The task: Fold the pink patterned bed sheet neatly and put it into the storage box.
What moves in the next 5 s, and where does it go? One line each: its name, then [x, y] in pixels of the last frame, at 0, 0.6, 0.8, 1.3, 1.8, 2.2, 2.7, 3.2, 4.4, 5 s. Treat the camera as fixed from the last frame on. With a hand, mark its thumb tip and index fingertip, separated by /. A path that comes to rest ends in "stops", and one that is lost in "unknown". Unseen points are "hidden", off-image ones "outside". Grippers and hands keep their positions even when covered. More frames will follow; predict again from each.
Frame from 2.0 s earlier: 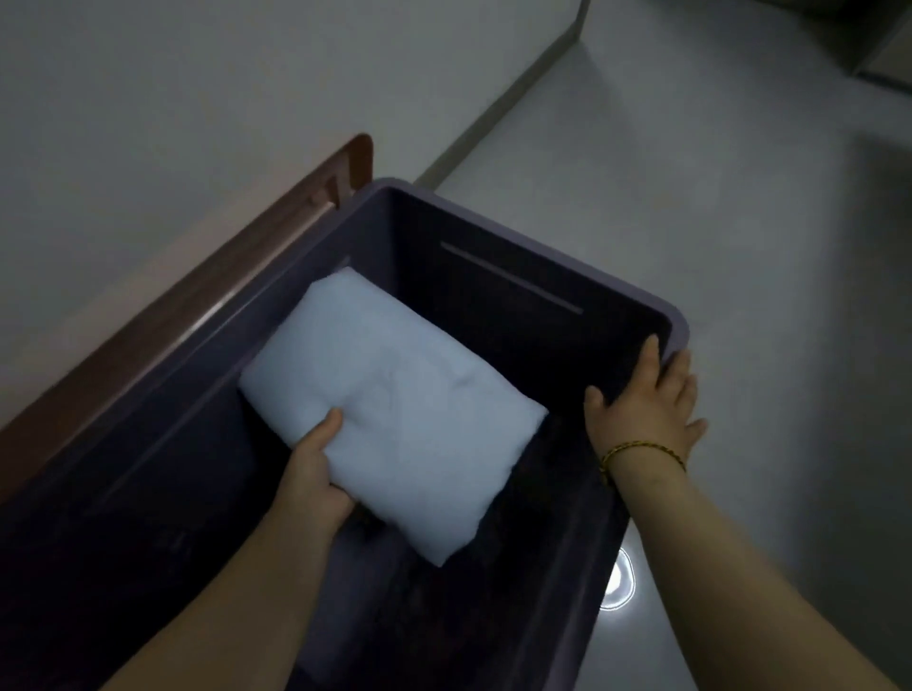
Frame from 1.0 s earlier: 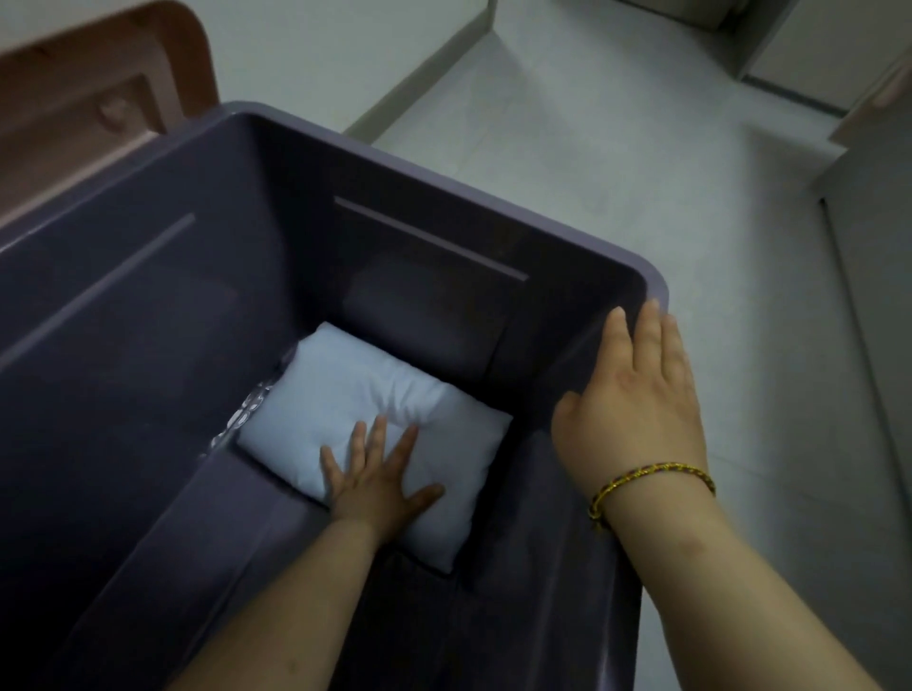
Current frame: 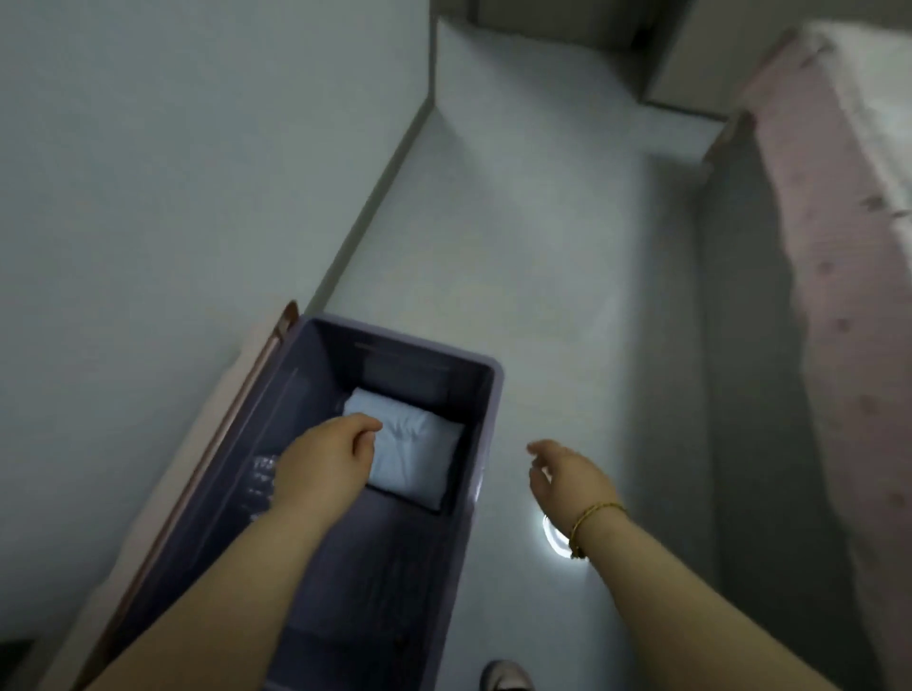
pink and white striped bear-print bed sheet: [876, 93] [876, 93] [876, 93] [876, 93] [876, 93] [876, 93] outside outside outside hidden

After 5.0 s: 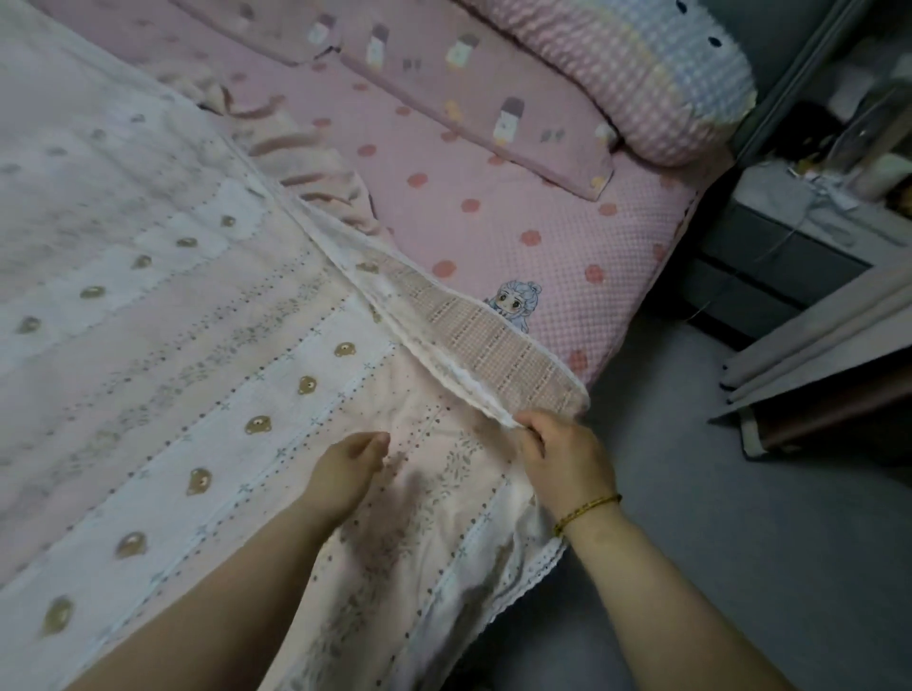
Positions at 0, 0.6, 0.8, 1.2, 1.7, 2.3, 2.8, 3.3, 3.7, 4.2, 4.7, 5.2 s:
pink and white striped bear-print bed sheet: [200, 356] outside outside hidden hidden outside outside outside outside outside outside outside
left hand: [389, 427]/[387, 430] [60, 685]/outside outside unknown
right hand: [517, 415]/[509, 403] outside outside outside unknown

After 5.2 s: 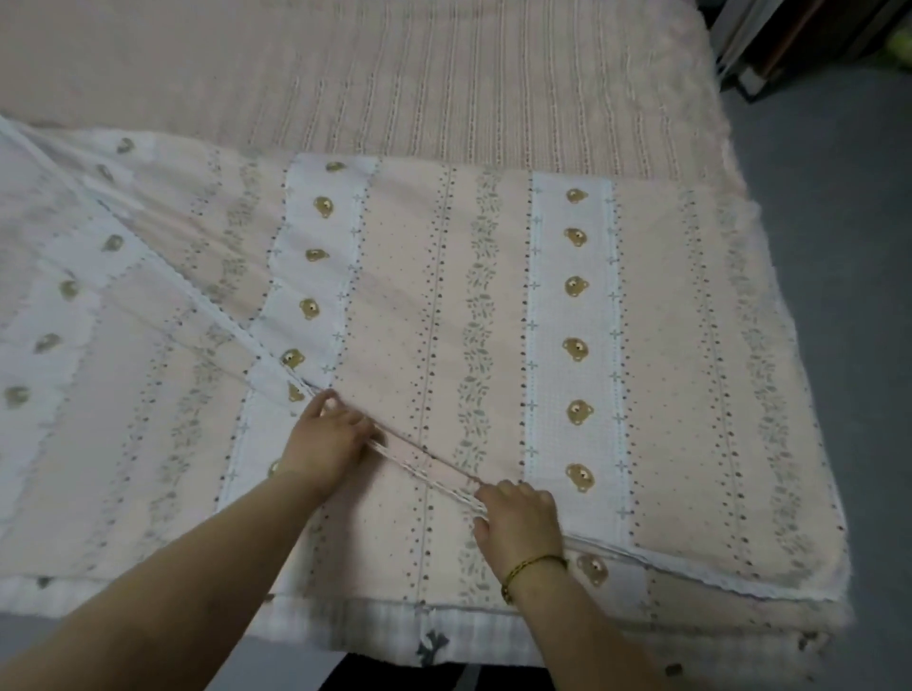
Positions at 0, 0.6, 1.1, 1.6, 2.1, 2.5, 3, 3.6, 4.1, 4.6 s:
pink and white striped bear-print bed sheet: [370, 370] [300, 392] [210, 390] [67, 342] outside outside outside outside outside outside
left hand: [328, 487]/[349, 469] [226, 591]/[236, 560] [243, 545]/[267, 521] [31, 375]/[78, 372] outside outside outside outside outside outside
right hand: [461, 582]/[471, 540] [455, 549]/[460, 596] [415, 608]/[419, 568] [109, 439]/[134, 417] outside/[73, 406] [42, 584]/[50, 570] [85, 559]/[86, 516] outside outside outside

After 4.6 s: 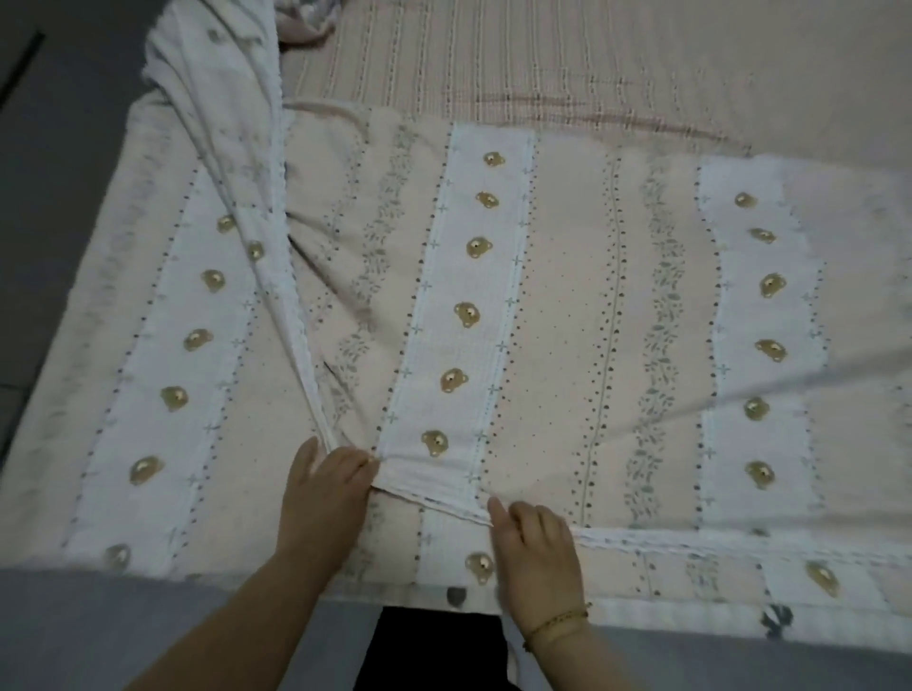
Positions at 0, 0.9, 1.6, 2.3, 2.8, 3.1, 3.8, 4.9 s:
pink and white striped bear-print bed sheet: [499, 356] [412, 317] [327, 305] [250, 258] [183, 246] [178, 269] [149, 323] [324, 365]
left hand: [352, 490]/[362, 481] [233, 290]/[259, 289] [69, 388]/[93, 405] [57, 314]/[49, 296] outside outside outside [64, 598]/[114, 541]
right hand: [512, 549]/[498, 497] [291, 388]/[296, 378] [226, 477]/[223, 471] [73, 345]/[77, 367] [58, 373]/[44, 356] [81, 384]/[95, 389] [65, 467]/[88, 465] [169, 585]/[218, 564]

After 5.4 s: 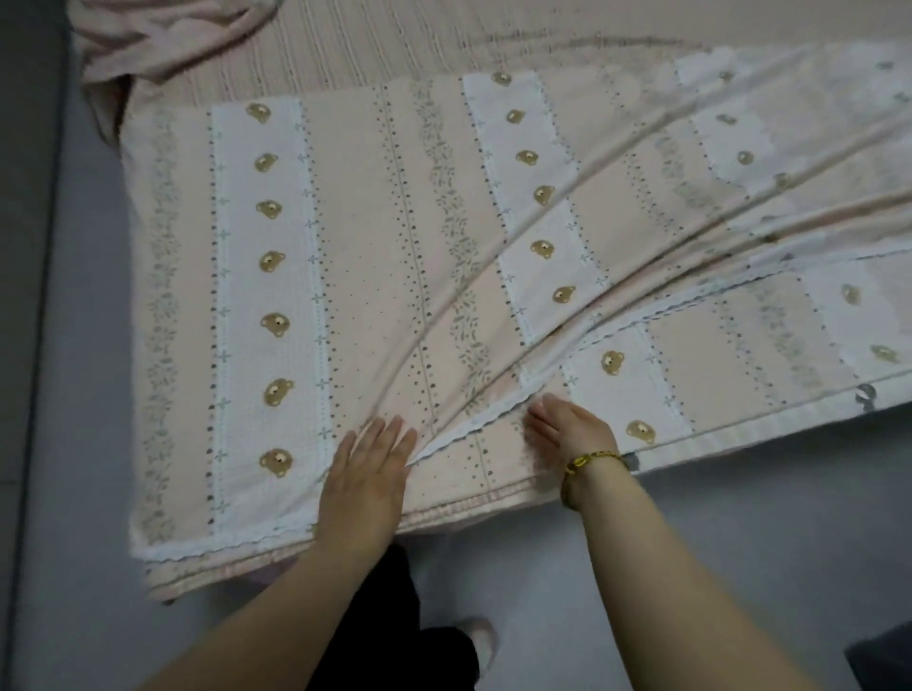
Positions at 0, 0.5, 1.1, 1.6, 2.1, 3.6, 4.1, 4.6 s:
pink and white striped bear-print bed sheet: [520, 278] [520, 259] [582, 251] [674, 247] [689, 234] outside outside outside
left hand: [404, 443]/[405, 445] [441, 459]/[439, 474] [514, 470]/[534, 419] [706, 399]/[665, 383] [740, 393]/[694, 375] outside outside outside
right hand: [537, 397]/[533, 404] [595, 423]/[613, 429] [692, 328]/[686, 330] [754, 352]/[722, 355] [853, 307]/[838, 308] outside outside outside

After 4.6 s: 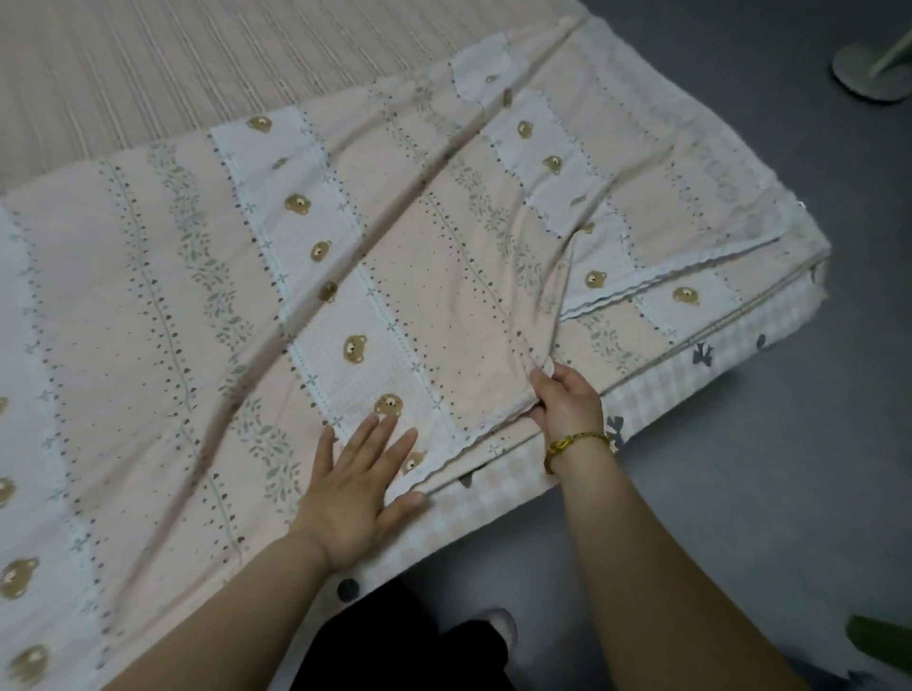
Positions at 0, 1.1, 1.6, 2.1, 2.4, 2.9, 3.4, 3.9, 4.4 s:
pink and white striped bear-print bed sheet: [328, 321] [493, 235] [559, 207] [603, 179] [668, 169] [685, 155] [691, 150] [691, 146] [691, 165]
left hand: [427, 474]/[402, 454] [619, 368]/[587, 326] [675, 306]/[650, 262] [740, 273]/[730, 228] [798, 238]/[792, 228] [810, 254]/[788, 263] [816, 231]/[793, 238] [831, 222]/[811, 243] [814, 217]/[811, 226]
right hand: [523, 374]/[518, 364] [742, 230]/[736, 242] [787, 197]/[774, 214] [793, 214]/[780, 222] [804, 216]/[784, 222] [813, 238]/[822, 229] [832, 269]/[811, 270] [810, 258]/[782, 269] [752, 262]/[729, 275]

